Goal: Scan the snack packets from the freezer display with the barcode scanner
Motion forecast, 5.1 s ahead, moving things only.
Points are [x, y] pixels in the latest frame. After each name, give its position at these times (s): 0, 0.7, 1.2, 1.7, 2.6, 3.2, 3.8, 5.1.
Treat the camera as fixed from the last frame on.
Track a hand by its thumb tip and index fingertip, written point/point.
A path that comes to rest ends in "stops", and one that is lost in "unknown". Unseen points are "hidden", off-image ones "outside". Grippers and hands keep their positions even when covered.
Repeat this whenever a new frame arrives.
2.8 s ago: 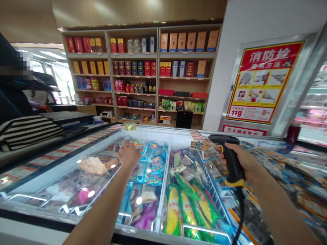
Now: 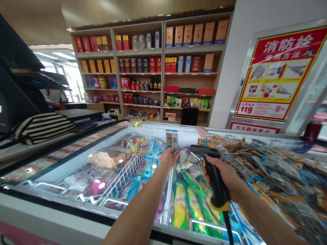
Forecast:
black and yellow barcode scanner: [214, 177] [243, 165] [284, 174] [277, 175] [241, 191] [240, 188] [226, 183] [303, 170]
blue-edged snack packet: [172, 140] [154, 144] [153, 145] [153, 145] [153, 145] [153, 145] [153, 145] hidden
blue-edged snack packet: hidden hidden [202, 152] [209, 164] [191, 154] [185, 142] [179, 140] [158, 145]
left hand: [175, 150]/[173, 147] [160, 146]/[158, 144] [213, 158]/[206, 153] [216, 171]/[209, 156] [189, 158]/[187, 149] [180, 146]/[180, 147] [175, 144]/[173, 144] [273, 201]/[262, 183]
right hand: [206, 159]/[206, 166] [236, 150]/[235, 154] [274, 158]/[275, 164] [266, 158]/[265, 164] [226, 171]/[228, 180] [226, 168]/[225, 175] [212, 164]/[213, 171] [292, 153]/[289, 156]

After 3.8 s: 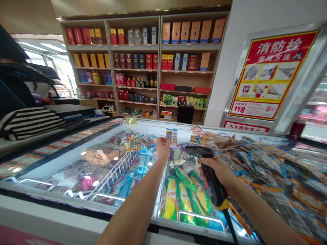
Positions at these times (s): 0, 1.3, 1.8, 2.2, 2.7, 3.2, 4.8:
black and yellow barcode scanner: [212, 176] [281, 163] [243, 161] [217, 162] [210, 173] [210, 176] [230, 164]
blue-edged snack packet: [172, 137] [151, 142] [151, 142] [151, 142] hidden hidden hidden
orange-edged snack packet: hidden [236, 184] [201, 164] [176, 151] [164, 138] [162, 138] [150, 159]
left hand: [168, 141]/[165, 140] [255, 192]/[247, 177] [207, 165]/[199, 157] [174, 148]/[172, 146] [163, 138]/[160, 138] [162, 138]/[159, 137] [182, 143]/[178, 137]
right hand: [200, 159]/[200, 165] [273, 148]/[270, 151] [234, 146]/[234, 152] [209, 148]/[209, 153] [201, 157]/[200, 163] [198, 160]/[198, 169] [223, 148]/[222, 153]

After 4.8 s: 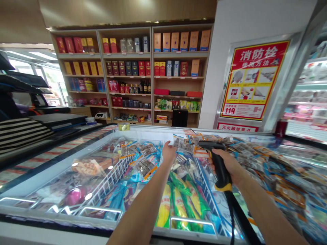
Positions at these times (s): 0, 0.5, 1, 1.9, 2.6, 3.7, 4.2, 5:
black and yellow barcode scanner: [219, 165] [207, 171] [206, 173] [207, 174] [207, 172] [229, 164] [216, 166] [207, 174]
blue-edged snack packet: [179, 144] [167, 142] [166, 142] [167, 142] [168, 141] hidden hidden hidden
orange-edged snack packet: hidden hidden hidden hidden hidden [185, 148] [171, 150] [170, 143]
left hand: [175, 148]/[171, 142] [164, 147]/[161, 141] [163, 147]/[159, 141] [164, 147]/[162, 138] [164, 151]/[166, 141] [196, 155]/[196, 152] [173, 151]/[168, 147] [166, 150]/[167, 142]
right hand: [211, 150]/[211, 156] [198, 156]/[197, 161] [196, 159]/[197, 166] [196, 159]/[197, 167] [199, 156]/[198, 162] [222, 150]/[224, 155] [209, 151]/[209, 158] [196, 159]/[196, 166]

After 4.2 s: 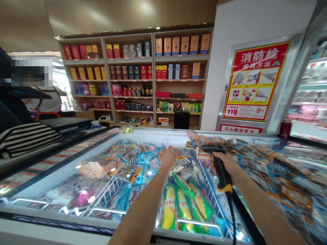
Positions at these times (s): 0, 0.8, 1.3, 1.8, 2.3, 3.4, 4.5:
black and yellow barcode scanner: [220, 168] [211, 176] [217, 170] [233, 166] [240, 165] [228, 169] [220, 173]
orange-edged snack packet: [175, 152] [173, 145] [162, 145] [142, 148] [143, 155] stops
orange-edged snack packet: hidden hidden hidden hidden [191, 145] [177, 146] [175, 146]
left hand: [177, 153]/[171, 149] [169, 153]/[171, 144] [159, 152]/[162, 144] [139, 149]/[138, 144] [188, 150]/[190, 143] [173, 141]/[173, 143] [175, 151]/[175, 150]
right hand: [212, 153]/[213, 160] [200, 161]/[201, 168] [209, 155]/[209, 161] [226, 153]/[228, 158] [232, 151]/[232, 156] [219, 154]/[219, 161] [210, 158]/[210, 163]

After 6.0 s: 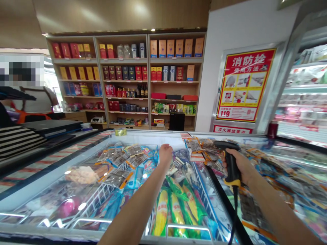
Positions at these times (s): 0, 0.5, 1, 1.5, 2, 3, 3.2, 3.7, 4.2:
black and yellow barcode scanner: [231, 163] [236, 162] [244, 162] [240, 162] [240, 162] [194, 181] [194, 181] [184, 175] [204, 171]
orange-edged snack packet: hidden hidden hidden hidden [203, 163] [156, 146] [156, 146] [155, 146] [144, 148]
left hand: [170, 148]/[168, 145] [185, 147]/[181, 140] [202, 145]/[199, 139] [197, 148]/[194, 147] [208, 162]/[203, 163] [152, 148]/[152, 145] [152, 147]/[152, 145] [152, 147]/[151, 146] [141, 150]/[141, 148]
right hand: [224, 151]/[224, 155] [229, 151]/[229, 157] [236, 150]/[235, 157] [234, 151]/[231, 157] [234, 151]/[233, 155] [184, 166]/[185, 173] [186, 165]/[186, 172] [177, 161]/[177, 167] [196, 157]/[197, 163]

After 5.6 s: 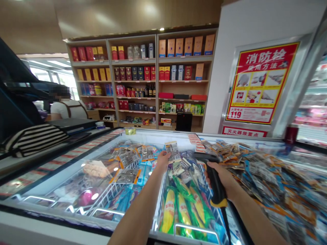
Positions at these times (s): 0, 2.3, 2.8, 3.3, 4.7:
black and yellow barcode scanner: [215, 178] [271, 183] [273, 185] [256, 186] [203, 179]
orange-edged snack packet: hidden [227, 177] [226, 184] [196, 166] [166, 148]
right hand: [207, 163]/[206, 168] [261, 167]/[260, 172] [263, 167]/[262, 173] [246, 169]/[247, 177] [195, 165]/[195, 171]

